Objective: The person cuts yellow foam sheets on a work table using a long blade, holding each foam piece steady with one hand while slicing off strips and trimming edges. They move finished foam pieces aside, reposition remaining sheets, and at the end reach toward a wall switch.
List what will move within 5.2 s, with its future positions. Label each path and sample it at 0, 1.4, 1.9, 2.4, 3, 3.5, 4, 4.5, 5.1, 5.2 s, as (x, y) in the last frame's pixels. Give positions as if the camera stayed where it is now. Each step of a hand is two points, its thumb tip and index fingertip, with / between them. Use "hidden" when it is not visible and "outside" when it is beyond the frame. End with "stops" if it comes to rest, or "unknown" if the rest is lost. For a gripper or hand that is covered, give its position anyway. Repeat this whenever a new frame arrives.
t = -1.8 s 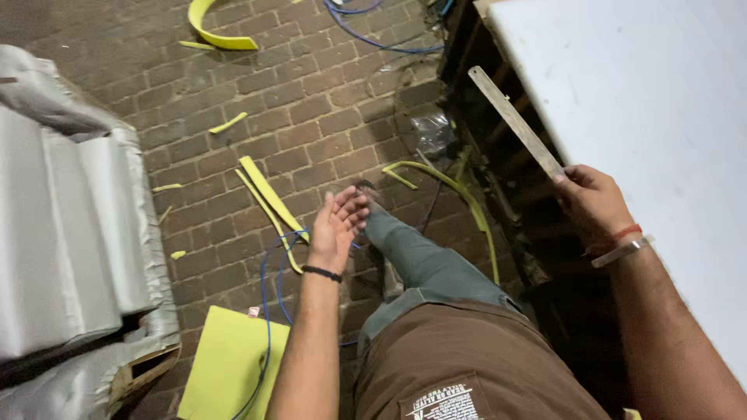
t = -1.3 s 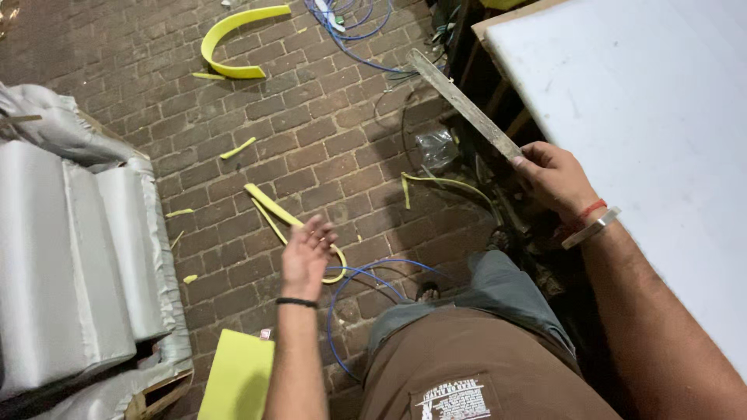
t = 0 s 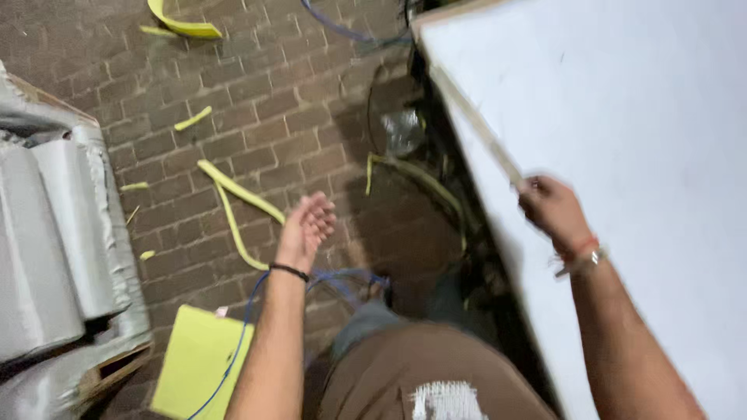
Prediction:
long steel blade: (479, 128) (376, 130) (419, 117) (439, 109) (406, 69) (710, 165) outside outside outside outside
left hand: (303, 198)/(322, 195) (277, 239)/(294, 232) (271, 215)/(289, 209) (260, 205)/(279, 200) (279, 187)/(296, 182) (484, 120)/(495, 129) (552, 310)/(548, 321) outside outside outside
right hand: (518, 183)/(516, 190) (418, 193)/(421, 195) (459, 181)/(459, 183) (475, 179)/(473, 180) (445, 136)/(443, 140) (638, 237)/(644, 241) outside outside outside outside

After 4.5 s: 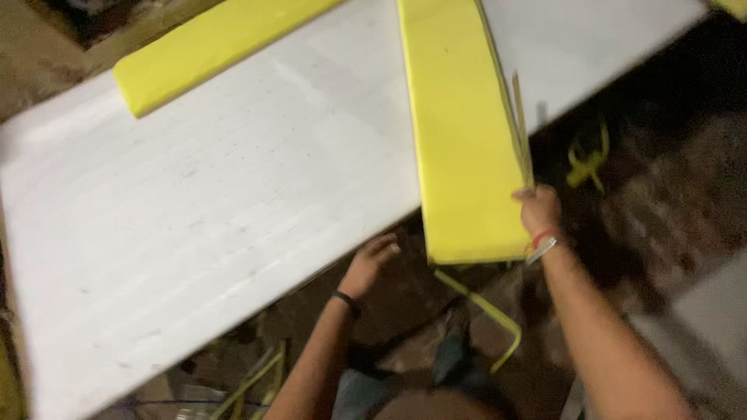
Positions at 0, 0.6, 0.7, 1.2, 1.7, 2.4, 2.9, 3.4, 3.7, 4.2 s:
long steel blade: (523, 134) (533, 140) (531, 128) (489, 143) (488, 84) (476, 130) (567, 160) (571, 194) (598, 162) (621, 114)
long yellow foam panel: (461, 111) (429, 142) (419, 150) (448, 167) (430, 136) (434, 143) (425, 154) (443, 160) (456, 152) (490, 140)
left hand: (395, 247)/(392, 237) (523, 328)/(516, 312) (519, 315)/(511, 302) (418, 209)/(422, 171) (428, 193)/(404, 167) (391, 166)/(384, 168) (427, 223)/(437, 170) (456, 215)/(455, 169) (476, 187)/(463, 152) (502, 169)/(494, 134)
right hand: (511, 189)/(510, 191) (541, 183)/(537, 189) (545, 168)/(543, 173) (497, 200)/(486, 211) (499, 139)/(489, 145) (486, 191)/(475, 197) (555, 233)/(536, 229) (542, 254)/(533, 247) (571, 211)/(559, 208) (579, 163)/(565, 165)

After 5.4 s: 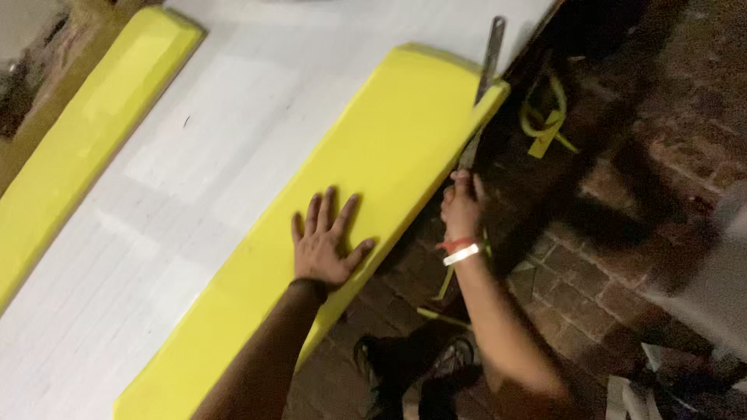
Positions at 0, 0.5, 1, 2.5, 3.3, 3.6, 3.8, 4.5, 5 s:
long steel blade: (482, 96) (454, 136) (413, 219) (371, 291) (308, 380) outside (277, 403) outside outside
long yellow foam panel: (321, 239) (322, 240) (321, 241) (298, 300) (285, 314) (277, 314) (276, 319) (277, 323) (285, 322)
left hand: (374, 240)/(354, 194) (377, 235)/(358, 190) (376, 226)/(362, 183) (283, 365)/(287, 312) (248, 398)/(246, 356) (253, 393)/(250, 353) (257, 393)/(255, 353) (253, 399)/(265, 351) outside/(273, 368)
right hand: (454, 187)/(452, 186) (430, 232)/(430, 227) (389, 290)/(382, 287) (350, 358)/(346, 350) outside outside outside outside outside

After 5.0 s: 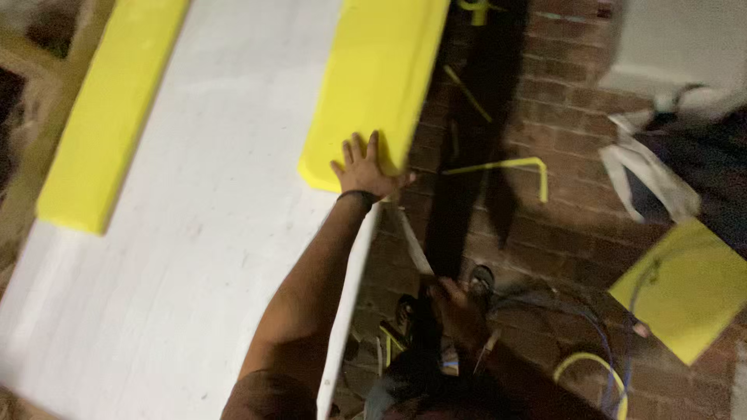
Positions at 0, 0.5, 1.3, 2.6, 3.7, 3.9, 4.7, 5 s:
long steel blade: (411, 239) (444, 211) hidden outside (294, 31) outside outside (89, 33)
long yellow foam panel: (379, 64) (383, 42) (374, 18) (365, 17) (348, 4) outside (158, 29) outside
long thin yellow foam offcut: hidden (466, 126) (618, 138) hidden hidden hidden hidden hidden
left hand: (405, 179)/(373, 139) (472, 205)/(471, 192) (343, 176)/(316, 180) (325, 33)/(323, 45) (316, 213)/(335, 257) (301, 195)/(333, 215) (110, 261)/(129, 256) (24, 296)/(35, 289)
right hand: (428, 293)/(424, 297) (492, 241)/(495, 251) (615, 44)/(605, 43) outside (344, 32)/(353, 45) (336, 8)/(342, 23) outside/(221, 3) (160, 69)/(168, 89)

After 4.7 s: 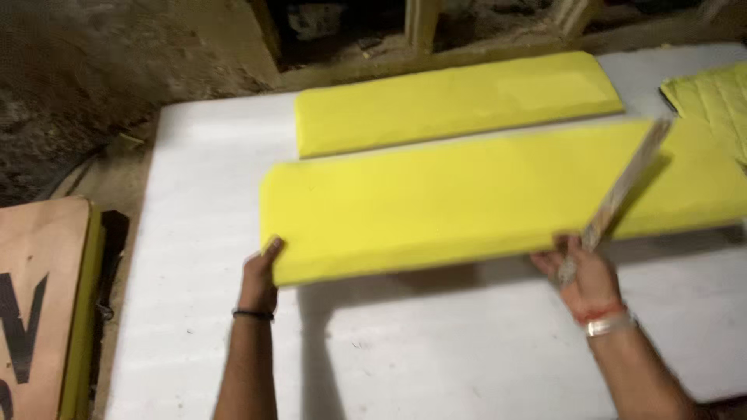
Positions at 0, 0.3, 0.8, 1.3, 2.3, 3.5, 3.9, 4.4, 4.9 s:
long steel blade: (621, 192) (469, 139) (360, 192) (211, 283) (284, 301) (633, 418) (604, 354) (565, 385) (527, 388)
long yellow foam panel: (502, 198) (380, 220) stops
short yellow foam panel with printed plywood back: (37, 309) (37, 309) (37, 309) (37, 309) (30, 278) (490, 368) (471, 365) (470, 362) (476, 357)
left hand: (278, 238)/(288, 235) (230, 177)/(238, 172) (244, 377)/(250, 369) outside (37, 358)/(50, 350) (545, 408)/(543, 358) (545, 391)/(544, 341) stops
right hand: (573, 229)/(558, 231) (465, 202)/(450, 212) (379, 256)/(373, 265) (266, 331)/(265, 339) (290, 376)/(287, 381) outside (553, 412)/(537, 407) outside outside

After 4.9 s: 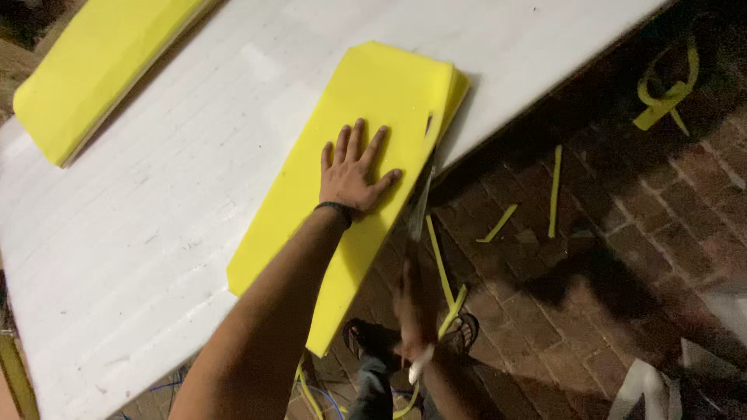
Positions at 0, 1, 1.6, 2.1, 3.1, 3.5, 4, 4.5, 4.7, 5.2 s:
long steel blade: (421, 192) (403, 170) (374, 267) (342, 335) (439, 229) (425, 245) (416, 251) (410, 210) (420, 265) (441, 227)
short yellow foam panel with printed plywood back: (348, 189) (358, 171) (354, 175) (363, 159) (295, 208) (295, 210) (296, 203) (290, 207) (292, 209) (307, 211)
left hand: (398, 172)/(383, 127) (344, 229)/(326, 187) (360, 217)/(342, 173) (358, 213)/(346, 167) (405, 228)/(378, 166) (400, 232)/(373, 171) (383, 196)/(366, 163) (375, 175)/(351, 148) (377, 169)/(351, 145) (381, 143)/(349, 131)
right hand: (402, 264)/(414, 236) (400, 267)/(391, 267) (365, 334)/(356, 329) (329, 392)/(322, 396) (439, 302)/(426, 302) (423, 300)/(412, 297) (416, 304)/(409, 310) (430, 302)/(422, 312) (445, 310)/(443, 325) (451, 286)/(445, 285)

